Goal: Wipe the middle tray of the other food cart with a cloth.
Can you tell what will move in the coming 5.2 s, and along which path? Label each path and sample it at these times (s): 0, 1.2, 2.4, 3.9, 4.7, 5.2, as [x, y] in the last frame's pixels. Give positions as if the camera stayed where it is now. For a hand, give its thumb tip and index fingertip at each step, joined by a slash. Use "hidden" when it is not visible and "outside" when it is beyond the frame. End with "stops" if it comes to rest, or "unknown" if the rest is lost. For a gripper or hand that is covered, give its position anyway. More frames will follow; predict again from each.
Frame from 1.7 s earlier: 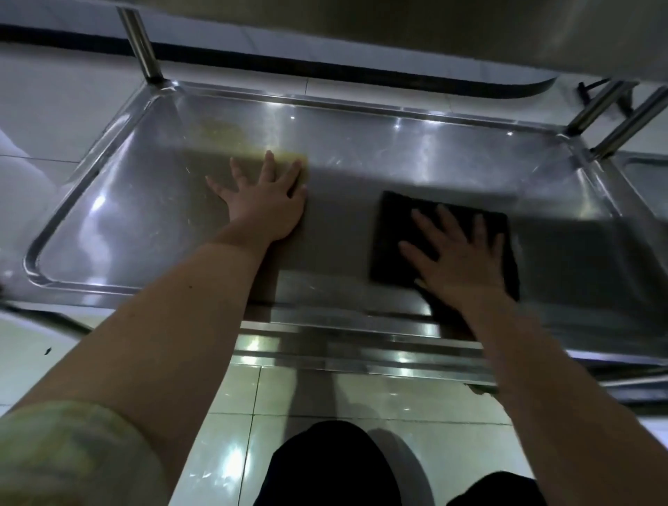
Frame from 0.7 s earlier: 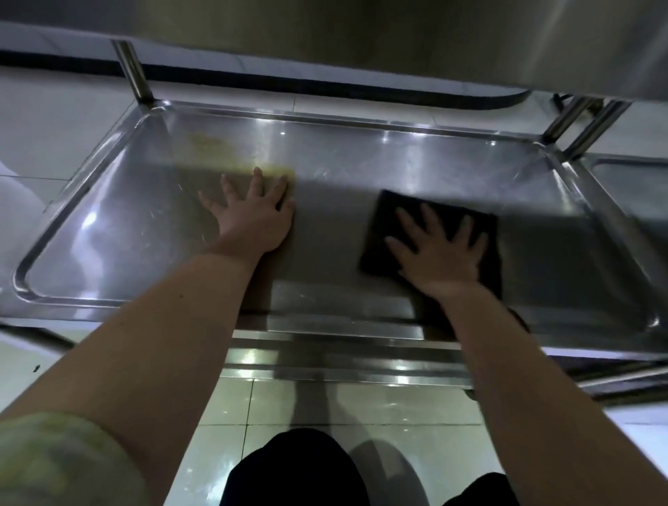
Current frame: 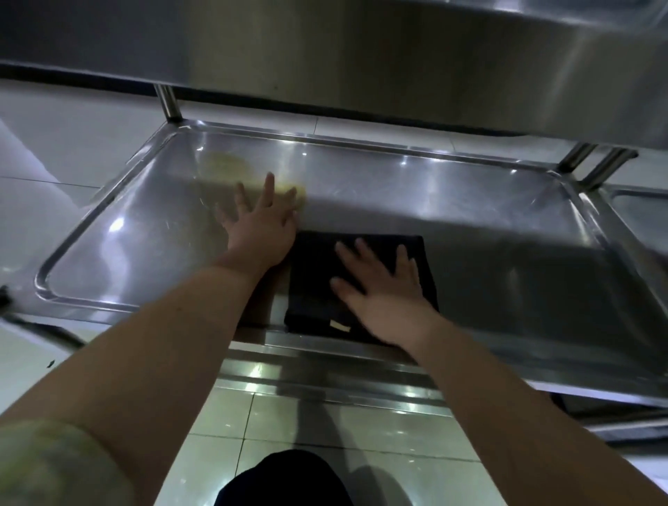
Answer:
black cleaning cloth: [358, 284] [173, 264] [116, 266] [193, 209] [208, 228] [279, 191]
left hand: [293, 211]/[294, 185] [231, 266]/[229, 228] [182, 268]/[178, 230] [234, 215]/[236, 183] [249, 237]/[255, 202] [320, 193]/[319, 168]
right hand: [333, 279]/[338, 241] [328, 246]/[341, 218] [280, 259]/[292, 229] [282, 240]/[295, 206] [282, 241]/[298, 207] [322, 235]/[349, 201]

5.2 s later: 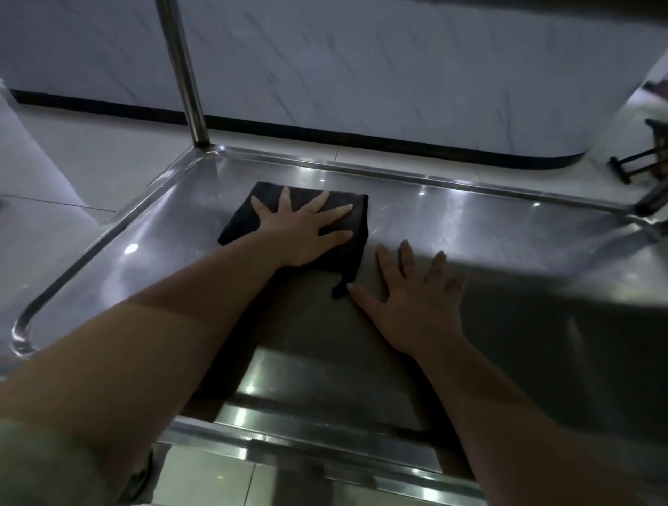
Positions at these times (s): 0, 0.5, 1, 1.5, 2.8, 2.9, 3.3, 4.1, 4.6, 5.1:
black cleaning cloth: [301, 226] [272, 266] [320, 237] [327, 240] [425, 350] [448, 379] [426, 363] [557, 400] outside outside
left hand: [349, 231]/[348, 201] [320, 280]/[324, 239] [366, 253]/[366, 219] [380, 251]/[376, 213] [507, 383]/[483, 313] [542, 426]/[512, 341] [376, 290]/[377, 270] [500, 326]/[512, 301] outside outside
right hand: [352, 284]/[383, 241] [346, 291]/[383, 240] [350, 287]/[393, 239] [442, 330]/[461, 276] [513, 316]/[505, 284] [513, 318]/[504, 286] [507, 301]/[501, 294] [650, 370]/[605, 316] outside outside

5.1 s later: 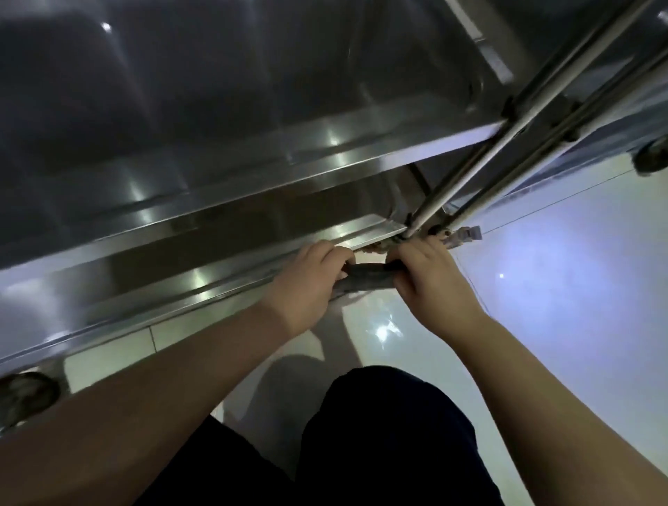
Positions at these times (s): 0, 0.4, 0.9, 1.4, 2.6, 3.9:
black cleaning cloth: [368, 276] [327, 229] [361, 205] [308, 223] [252, 188] [333, 208]
left hand: [340, 270]/[351, 258] [286, 215]/[283, 191] [267, 226]/[260, 200] [232, 218]/[226, 194] [213, 214]/[201, 190] [198, 227]/[198, 203]
right hand: [404, 276]/[394, 268] [339, 208]/[340, 181] [334, 208]/[340, 181] [281, 236]/[280, 203] [225, 200]/[221, 171] [306, 211]/[313, 182]

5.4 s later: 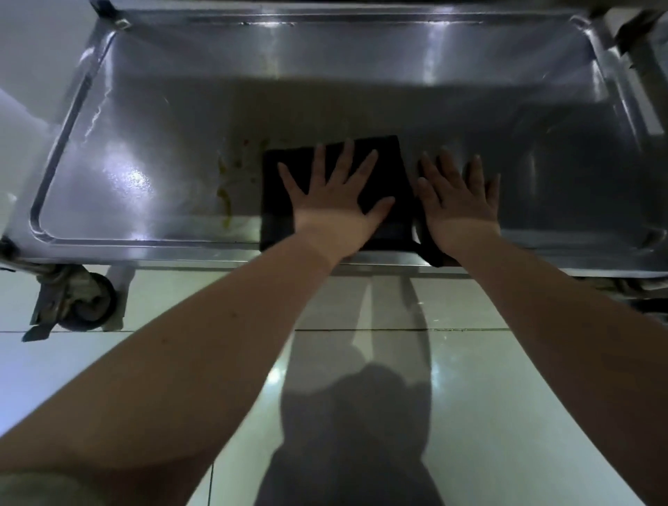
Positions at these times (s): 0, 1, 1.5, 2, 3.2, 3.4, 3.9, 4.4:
black cleaning cloth: [336, 195] [317, 145] [273, 132] [221, 134] [171, 136] [234, 149] [146, 152] [97, 204]
left hand: [385, 197]/[368, 151] [366, 147]/[359, 109] [327, 133]/[318, 97] [264, 136]/[257, 100] [217, 136]/[206, 101] [281, 153]/[272, 114] [202, 149]/[186, 113] [150, 207]/[135, 164]
right hand: [422, 182]/[426, 152] [392, 172]/[398, 141] [390, 171]/[396, 139] [395, 171]/[402, 139] [307, 172]/[320, 138] stops

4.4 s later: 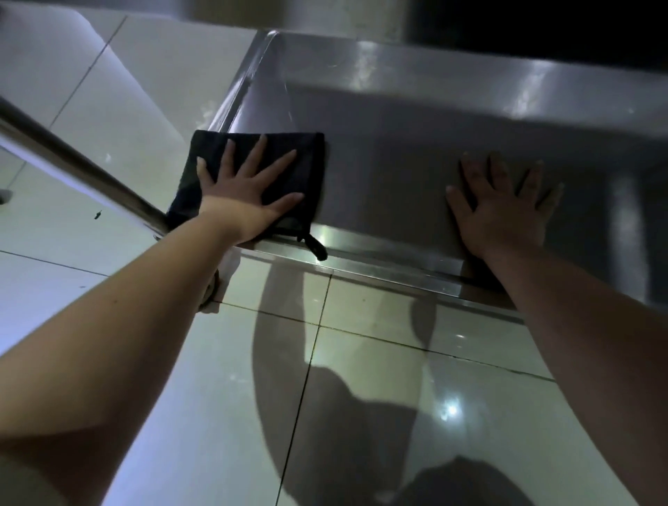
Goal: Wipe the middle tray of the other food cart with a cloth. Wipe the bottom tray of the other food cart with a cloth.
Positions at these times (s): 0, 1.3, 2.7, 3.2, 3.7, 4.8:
black cleaning cloth: [250, 184] [487, 246] hidden hidden hidden hidden
left hand: [297, 195]/[286, 151] [563, 279]/[544, 214] unknown
right hand: [452, 188]/[468, 157] [602, 250]/[605, 213] unknown

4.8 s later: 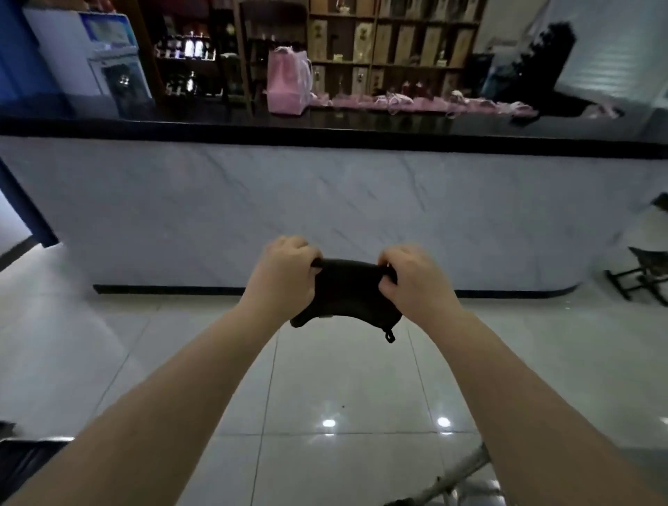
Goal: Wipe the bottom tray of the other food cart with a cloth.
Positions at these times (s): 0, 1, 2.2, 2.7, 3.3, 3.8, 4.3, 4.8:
black cleaning cloth: [348, 292] [535, 202] outside [596, 499] outside outside outside outside
left hand: [309, 265]/[312, 262] [522, 190]/[522, 188] outside outside outside outside outside outside
right hand: [391, 275]/[387, 267] [558, 210]/[558, 208] [652, 369]/[660, 375] outside outside outside outside outside

